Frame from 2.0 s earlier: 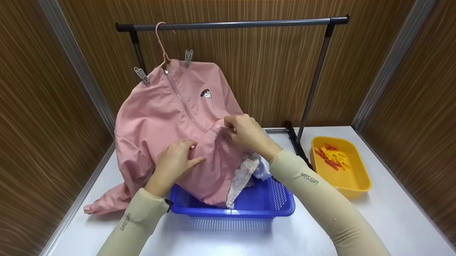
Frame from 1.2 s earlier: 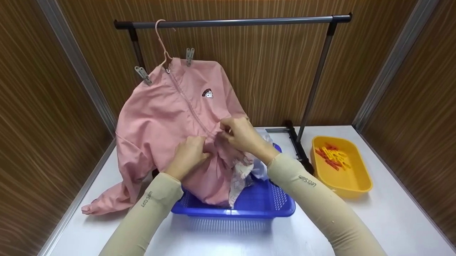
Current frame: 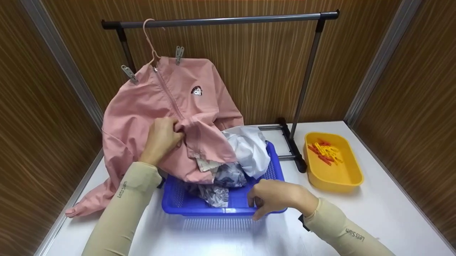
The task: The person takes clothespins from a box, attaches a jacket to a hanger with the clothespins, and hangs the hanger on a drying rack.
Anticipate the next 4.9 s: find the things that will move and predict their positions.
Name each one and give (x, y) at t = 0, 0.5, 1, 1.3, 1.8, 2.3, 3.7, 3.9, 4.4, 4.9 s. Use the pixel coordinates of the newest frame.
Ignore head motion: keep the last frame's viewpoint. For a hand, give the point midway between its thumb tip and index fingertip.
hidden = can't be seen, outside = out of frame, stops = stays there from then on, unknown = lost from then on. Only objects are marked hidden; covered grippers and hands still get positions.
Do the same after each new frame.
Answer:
pink zip jacket: (170, 124) (165, 118) (161, 115) (162, 117) (164, 117) (165, 117) stops
left hand: (181, 131) (167, 119) (156, 119) (163, 132) (169, 130) (202, 141) (202, 130) (201, 132) (194, 142) (189, 146)

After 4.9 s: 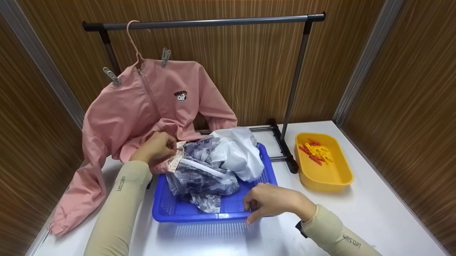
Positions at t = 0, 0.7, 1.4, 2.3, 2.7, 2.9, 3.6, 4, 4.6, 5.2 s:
grey-white jacket with blue hanger: (216, 167) (216, 167) (216, 167) (216, 167) (216, 167) (216, 167) (216, 167) (216, 167) (211, 156) (206, 162)
left hand: (179, 150) (164, 148) (168, 147) (93, 159) (110, 178) (121, 181) (140, 182) (147, 180) (161, 175) (167, 167)
right hand: (253, 218) (252, 218) (239, 192) (239, 159) (242, 158) (243, 158) (235, 145) (228, 130) (225, 132) (229, 141)

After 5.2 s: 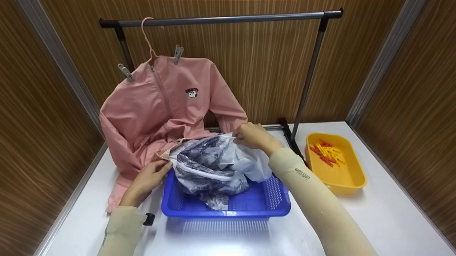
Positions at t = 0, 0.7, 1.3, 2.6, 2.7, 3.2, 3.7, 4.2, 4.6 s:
left hand: (177, 164) (173, 150) (177, 155) (177, 154) (177, 153) (172, 146) (174, 140) (183, 140) (185, 139)
right hand: (240, 140) (239, 146) (241, 136) (238, 136) (238, 135) (239, 128) (244, 131) stops

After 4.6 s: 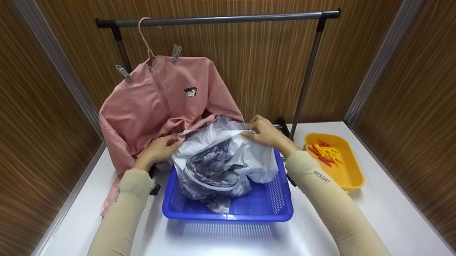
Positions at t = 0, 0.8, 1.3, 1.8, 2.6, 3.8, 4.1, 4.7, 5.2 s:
grey-white jacket with blue hanger: (222, 161) (227, 159) (229, 159) (230, 158) (231, 156) (231, 151) (231, 150) (228, 149) (227, 149)
left hand: (184, 140) (184, 139) (185, 140) (185, 139) (184, 132) (188, 135) (182, 135) (178, 131) (173, 130)
right hand: (246, 132) (256, 134) (262, 136) (265, 135) (268, 136) (272, 134) (271, 134) stops

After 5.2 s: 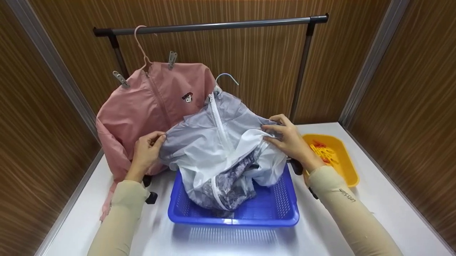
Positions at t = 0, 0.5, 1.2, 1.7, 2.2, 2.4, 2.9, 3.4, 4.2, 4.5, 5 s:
grey-white jacket with blue hanger: (224, 151) (221, 151) (217, 156) (218, 160) (221, 162) (221, 162) (224, 166) stops
left hand: (170, 134) (164, 135) (149, 143) (144, 151) (149, 157) (152, 157) (168, 163) stops
right hand: (266, 132) (266, 133) (268, 134) (281, 135) (286, 140) (286, 140) (284, 144) (286, 144) (296, 148) (310, 144) (335, 140)

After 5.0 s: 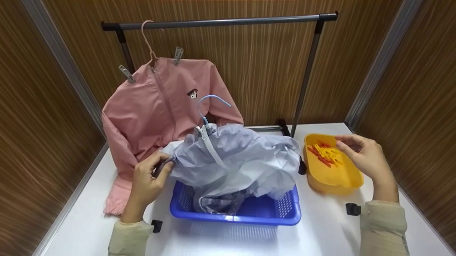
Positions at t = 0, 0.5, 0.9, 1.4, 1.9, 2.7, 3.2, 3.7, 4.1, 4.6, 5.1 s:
right hand: (339, 140) (328, 140) (319, 145) unknown

